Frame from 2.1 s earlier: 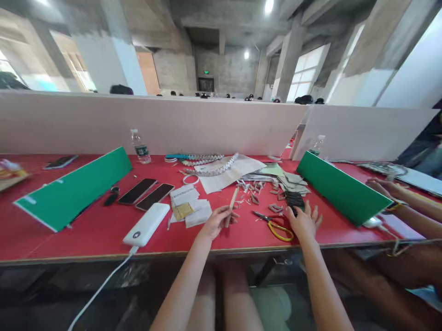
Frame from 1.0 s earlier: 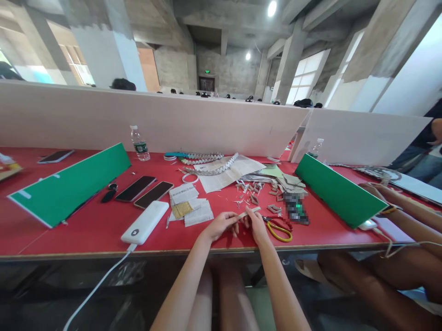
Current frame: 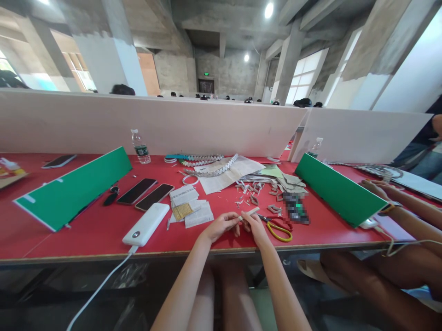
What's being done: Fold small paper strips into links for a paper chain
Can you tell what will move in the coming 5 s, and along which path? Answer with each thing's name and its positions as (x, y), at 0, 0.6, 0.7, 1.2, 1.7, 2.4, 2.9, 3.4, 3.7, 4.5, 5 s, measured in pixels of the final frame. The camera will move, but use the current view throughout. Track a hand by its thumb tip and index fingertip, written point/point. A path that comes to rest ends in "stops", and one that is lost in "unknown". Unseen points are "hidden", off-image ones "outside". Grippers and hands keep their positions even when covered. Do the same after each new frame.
beige folded paper strip: (246, 214) (248, 213) (249, 214) (248, 214) (248, 213) (249, 214) (251, 214) (250, 212) (250, 212) (256, 212) (254, 212)
right hand: (242, 212)/(246, 224) (249, 208)/(250, 223) (248, 209)/(249, 223) (239, 212)/(243, 227) (242, 211)/(246, 223) (245, 210)/(246, 225) (243, 212)/(245, 222) (241, 212)/(244, 224) (243, 210)/(245, 224) (250, 208)/(251, 220) (247, 209)/(248, 222)

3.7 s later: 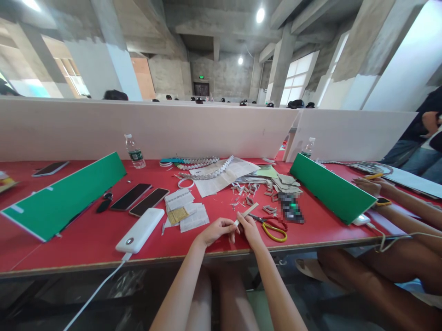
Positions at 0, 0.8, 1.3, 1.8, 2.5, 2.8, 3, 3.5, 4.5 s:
left hand: (237, 226)/(239, 233) (236, 225)/(239, 232) (235, 224)/(236, 229) (235, 223)/(235, 230) (233, 222)/(235, 228) (231, 219)/(232, 224) (233, 220)/(234, 225) (233, 221)/(233, 224) (230, 218)/(229, 221)
right hand: (238, 213)/(240, 226) (244, 210)/(246, 222) (241, 211)/(243, 224) (232, 216)/(236, 226) (232, 215)/(235, 226) (240, 212)/(242, 226) (233, 217)/(236, 228) (245, 212)/(244, 224) (265, 214)/(242, 222)

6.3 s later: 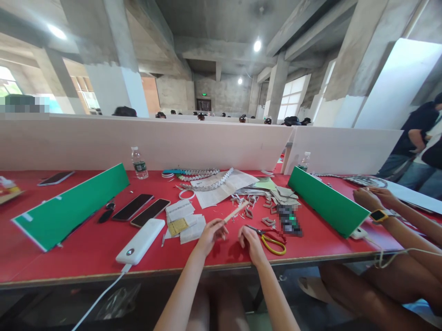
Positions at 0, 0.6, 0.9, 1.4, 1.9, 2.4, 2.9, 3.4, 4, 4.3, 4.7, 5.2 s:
beige folded paper strip: (234, 213) (230, 211) (241, 222) (248, 226) (249, 227) (244, 228) (249, 228) stops
left hand: (225, 223)/(225, 225) (222, 220)/(222, 222) (233, 230)/(232, 230) (235, 234)/(232, 235) (234, 233)/(230, 233) (234, 238)/(233, 239) (233, 231)/(231, 234) (234, 232)/(234, 235) (234, 232)/(233, 235) (234, 232)/(233, 235) (235, 234)/(233, 237) (232, 229)/(230, 231)
right hand: (242, 228)/(239, 238) (247, 228)/(248, 234) (244, 227)/(242, 220) (247, 226)/(243, 226) (248, 226)/(245, 227) (241, 228)/(240, 234) (244, 228)/(243, 231) (240, 231)/(237, 235) stops

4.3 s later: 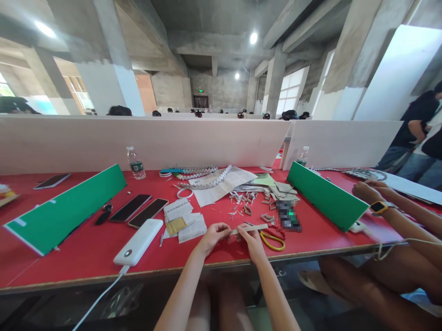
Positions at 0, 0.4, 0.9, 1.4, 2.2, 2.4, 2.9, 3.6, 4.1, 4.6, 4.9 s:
beige folded paper strip: (250, 229) (249, 228) (248, 229) (246, 229) (241, 228) (240, 232) (235, 231) (230, 225) (221, 221) stops
left hand: (232, 230)/(231, 233) (233, 232)/(231, 235) (230, 227)/(228, 229) (232, 234)/(230, 235) (236, 239)/(238, 232) (236, 246)/(239, 242) (233, 237)/(234, 237) (227, 222)/(231, 226) (223, 223)/(223, 221) (220, 218)/(223, 216) (220, 218)/(224, 213)
right hand: (238, 227)/(237, 232) (238, 227)/(238, 231) (239, 227)/(237, 231) (238, 228)/(238, 233) (246, 222)/(246, 226) (248, 223)/(249, 226) (243, 225)/(244, 233) (231, 232)/(228, 238) (228, 224)/(226, 220) (228, 225)/(228, 226) (229, 226)/(229, 229)

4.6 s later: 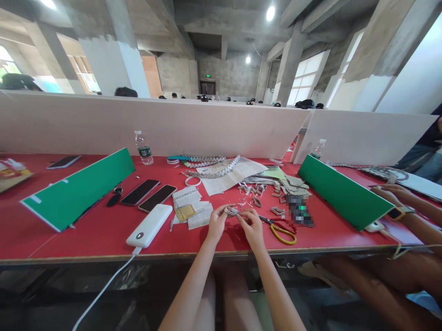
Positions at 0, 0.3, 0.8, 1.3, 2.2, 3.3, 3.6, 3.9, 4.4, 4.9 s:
left hand: (231, 207)/(234, 205) (231, 207)/(234, 203) (235, 210)/(238, 204) (239, 214)/(240, 210) (238, 214)/(236, 213) (235, 210)/(235, 207) (231, 208)/(232, 207) (230, 207)/(231, 209) (226, 205)/(225, 207) (228, 205)/(227, 206)
right hand: (239, 215)/(239, 216) (240, 216)/(240, 219) (243, 214)/(242, 218) (243, 214)/(245, 214) (243, 215)/(246, 216) (244, 216)/(246, 218) (245, 216)/(246, 218) (243, 216)/(244, 218) (262, 213)/(267, 207) (290, 205)/(305, 200)

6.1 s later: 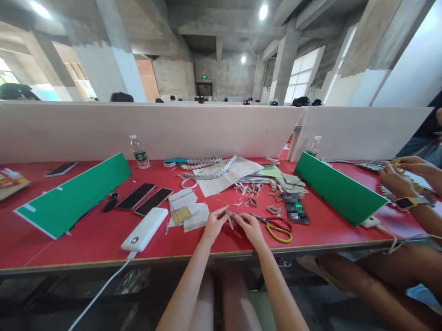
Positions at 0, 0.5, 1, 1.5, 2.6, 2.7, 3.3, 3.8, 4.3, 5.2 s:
beige folded paper strip: (230, 219) (233, 221) (236, 224) (237, 226) (235, 231) (235, 231) (235, 231) (235, 231) stops
left hand: (231, 213)/(231, 205) (235, 217)/(240, 216) (238, 223)/(240, 227) (239, 225)/(241, 231) (241, 223)/(242, 228) (240, 223)/(242, 228) (240, 224)/(242, 229) (240, 221)/(242, 228) (241, 225)/(239, 232) (242, 224)/(241, 234)
right hand: (237, 216)/(235, 223) (238, 220)/(236, 214) (238, 217)/(239, 220) (240, 216)/(240, 214) (242, 213)/(238, 214) (239, 216)/(238, 214) (238, 217)/(236, 213) (238, 217)/(237, 212) (239, 216)/(240, 222) (240, 217)/(243, 223)

